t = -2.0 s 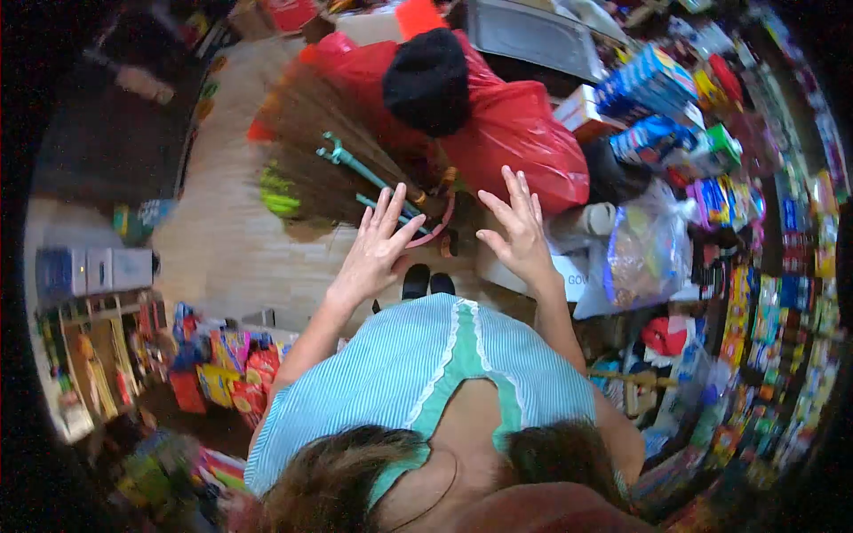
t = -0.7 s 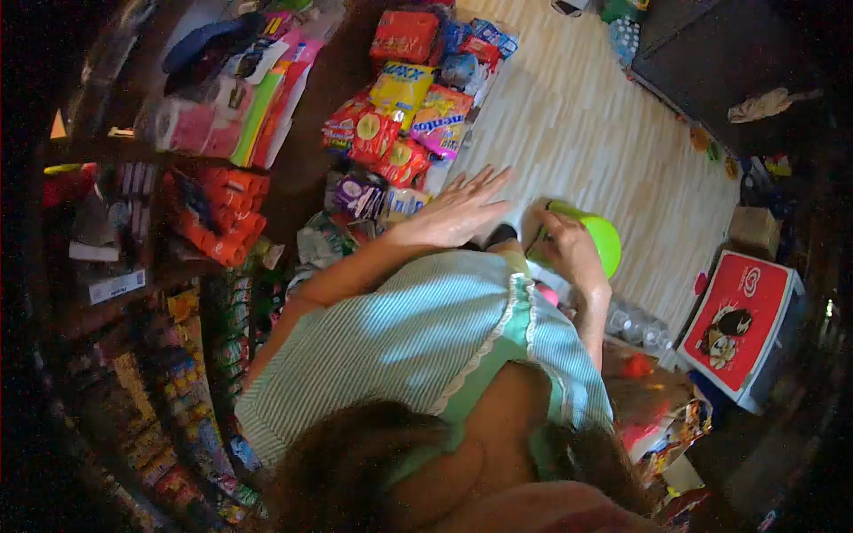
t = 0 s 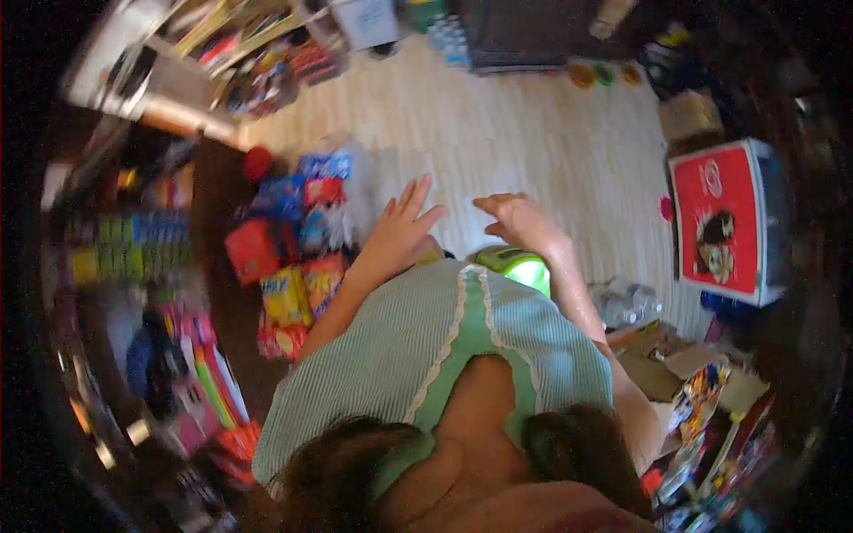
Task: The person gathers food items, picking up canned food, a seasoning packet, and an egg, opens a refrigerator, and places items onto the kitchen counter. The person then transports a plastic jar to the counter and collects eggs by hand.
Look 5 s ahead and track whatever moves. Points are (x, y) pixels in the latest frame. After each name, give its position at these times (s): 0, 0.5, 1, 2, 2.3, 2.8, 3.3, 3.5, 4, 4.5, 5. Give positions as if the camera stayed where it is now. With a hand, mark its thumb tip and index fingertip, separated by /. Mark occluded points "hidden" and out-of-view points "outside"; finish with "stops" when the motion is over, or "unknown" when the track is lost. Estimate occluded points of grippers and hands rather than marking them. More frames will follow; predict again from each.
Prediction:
left hand: (423, 242)/(439, 207) (522, 110)/(549, 100) (658, 162)/(678, 171) (681, 176)/(691, 201) (659, 181)/(659, 202) (581, 143)/(570, 163) (474, 111)/(445, 120) (471, 106)/(440, 114) (552, 134)/(542, 158) (659, 165)/(671, 191) (701, 192)/(709, 214)
right hand: (490, 230)/(478, 203) (594, 167)/(602, 146) (665, 228)/(679, 221) (659, 203)/(665, 215) (596, 183)/(597, 194) (503, 140)/(508, 164) (406, 93)/(399, 107) (402, 96)/(397, 111) (463, 139)/(470, 165) (620, 195)/(631, 211) (670, 233)/(677, 243)

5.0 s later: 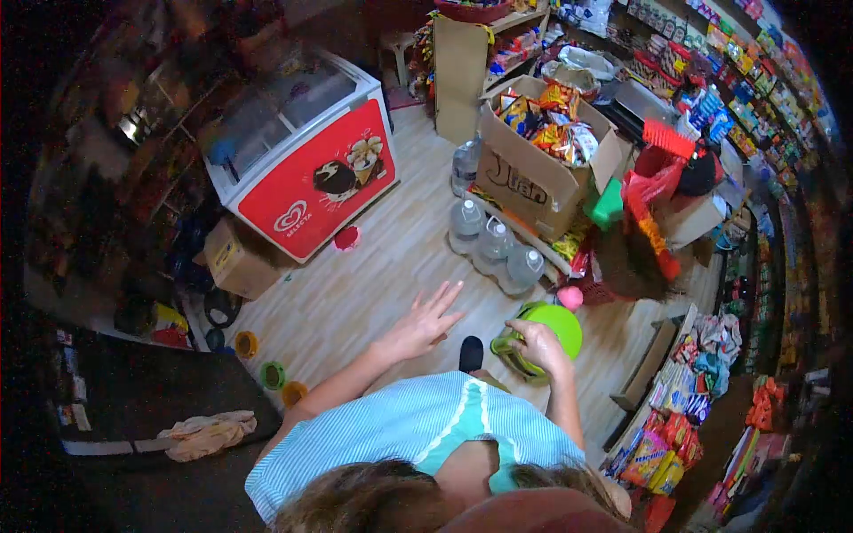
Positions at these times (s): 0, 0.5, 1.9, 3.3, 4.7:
clear plastic jar with red lid: hidden hidden hidden (519, 63) (514, 90)
left hand: (440, 338)/(461, 315) (438, 224)/(454, 199) (450, 58)/(463, 54) (540, 80)/(537, 78) (517, 97)/(517, 91)
right hand: (514, 343)/(511, 323) (509, 225)/(506, 212) (481, 65)/(483, 61) (541, 81)/(552, 79) (550, 100)/(558, 100)

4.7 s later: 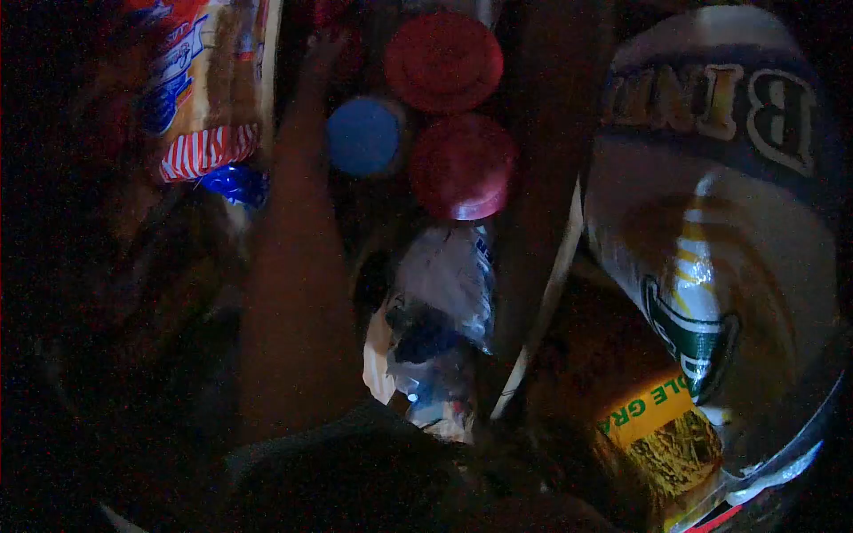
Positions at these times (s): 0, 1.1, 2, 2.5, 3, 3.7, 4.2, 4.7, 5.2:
clear plastic jar with red lid: (339, 47) outside hidden hidden outside outside outside outside outside
right hand: (586, 464)/(615, 449) (559, 528)/(588, 520) outside outside outside outside outside outside outside

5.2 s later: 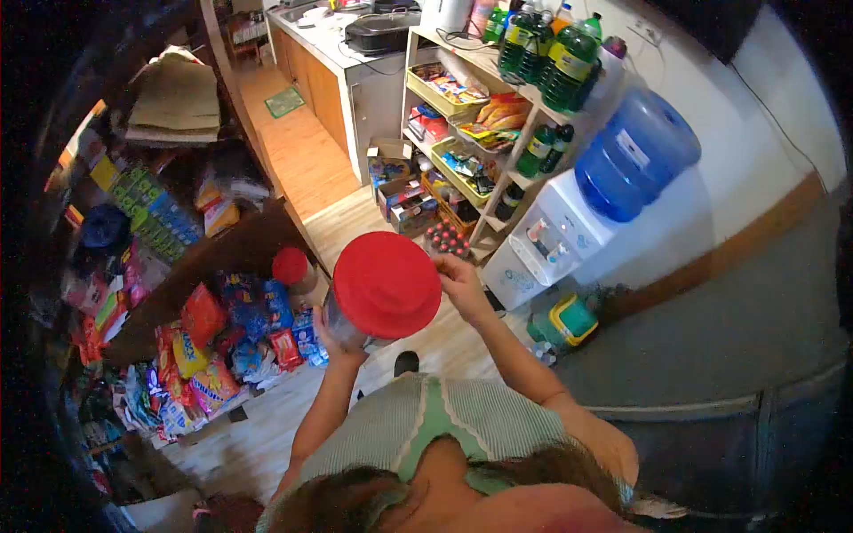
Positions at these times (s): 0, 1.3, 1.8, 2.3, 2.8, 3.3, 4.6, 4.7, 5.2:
clear plastic jar with red lid: (378, 292) (329, 73) (298, 54) (303, 47) (305, 37) (318, 29) (319, 18) stops
left hand: (313, 306)/(340, 283) (296, 66)/(312, 64) (271, 52)/(279, 54) (278, 39)/(287, 44) (287, 30)/(296, 34) (308, 20)/(312, 23) (316, 9)/(323, 12) (311, 6)/(317, 3) (310, 11)/(316, 2)
right hand: (430, 272)/(423, 263) (443, 45)/(446, 41) (323, 22)/(321, 28) (317, 24)/(323, 23) (308, 16)/(315, 11) (308, 12)/(317, 3) (309, 9)/(319, 4) (310, 7)/(320, 3) (317, 13)/(322, 9)

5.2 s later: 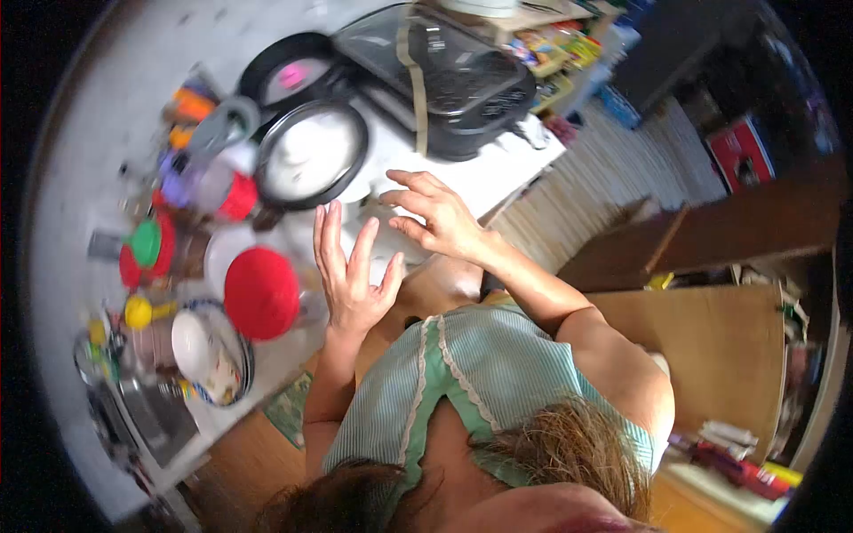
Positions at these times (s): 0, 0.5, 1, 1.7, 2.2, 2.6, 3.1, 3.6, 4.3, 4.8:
left hand: (395, 253)/(371, 217) (628, 153)/(643, 133) (684, 142)/(695, 139) (715, 118)/(724, 119) (737, 141)/(745, 146) (756, 182)/(762, 189) (785, 241)/(789, 248) (802, 293)/(804, 300) (801, 346)/(802, 353) (798, 367)/(798, 370)
right hand: (397, 225)/(388, 198) (635, 176)/(633, 160) (686, 167)/(690, 162) (719, 145)/(722, 142) (741, 172)/(744, 175) (753, 203)/(755, 209) (781, 256)/(784, 260) (794, 310)/(794, 313) (795, 364)/(797, 364) (790, 387)/(791, 385)

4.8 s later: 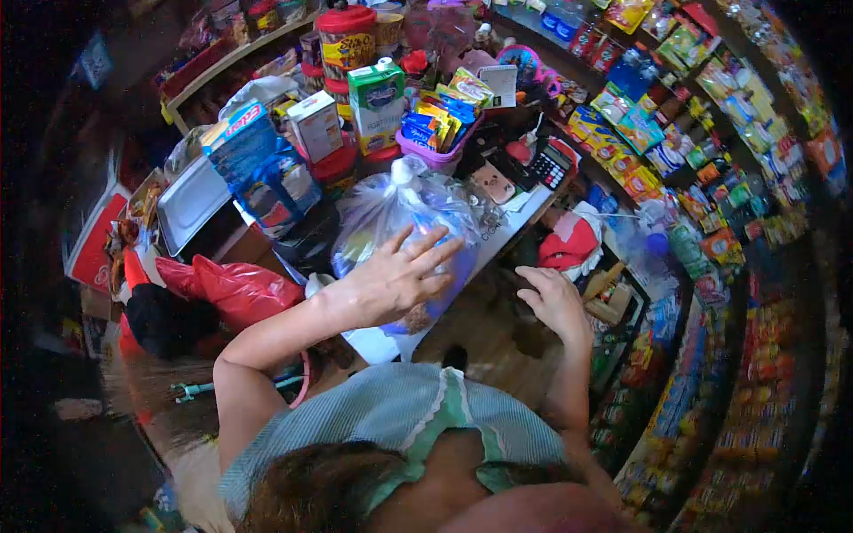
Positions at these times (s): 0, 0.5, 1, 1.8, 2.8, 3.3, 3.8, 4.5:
white egg: hidden hidden hidden hidden (482, 28) (487, 15) (484, 49) (459, 80)
left hand: (424, 294)/(447, 275) (485, 241)/(501, 218) (502, 163)/(510, 148) (509, 103)/(508, 95) (498, 103)/(496, 96) (501, 98)/(499, 79) (469, 43)/(487, 43) (439, 77)/(462, 71)
right hand: (523, 292)/(521, 268) (535, 193)/(528, 177) (531, 103)/(528, 93) (468, 26)/(464, 20) (477, 20)/(483, 19) (481, 16)/(487, 14) (490, 58)/(479, 39) (467, 28)/(462, 24)

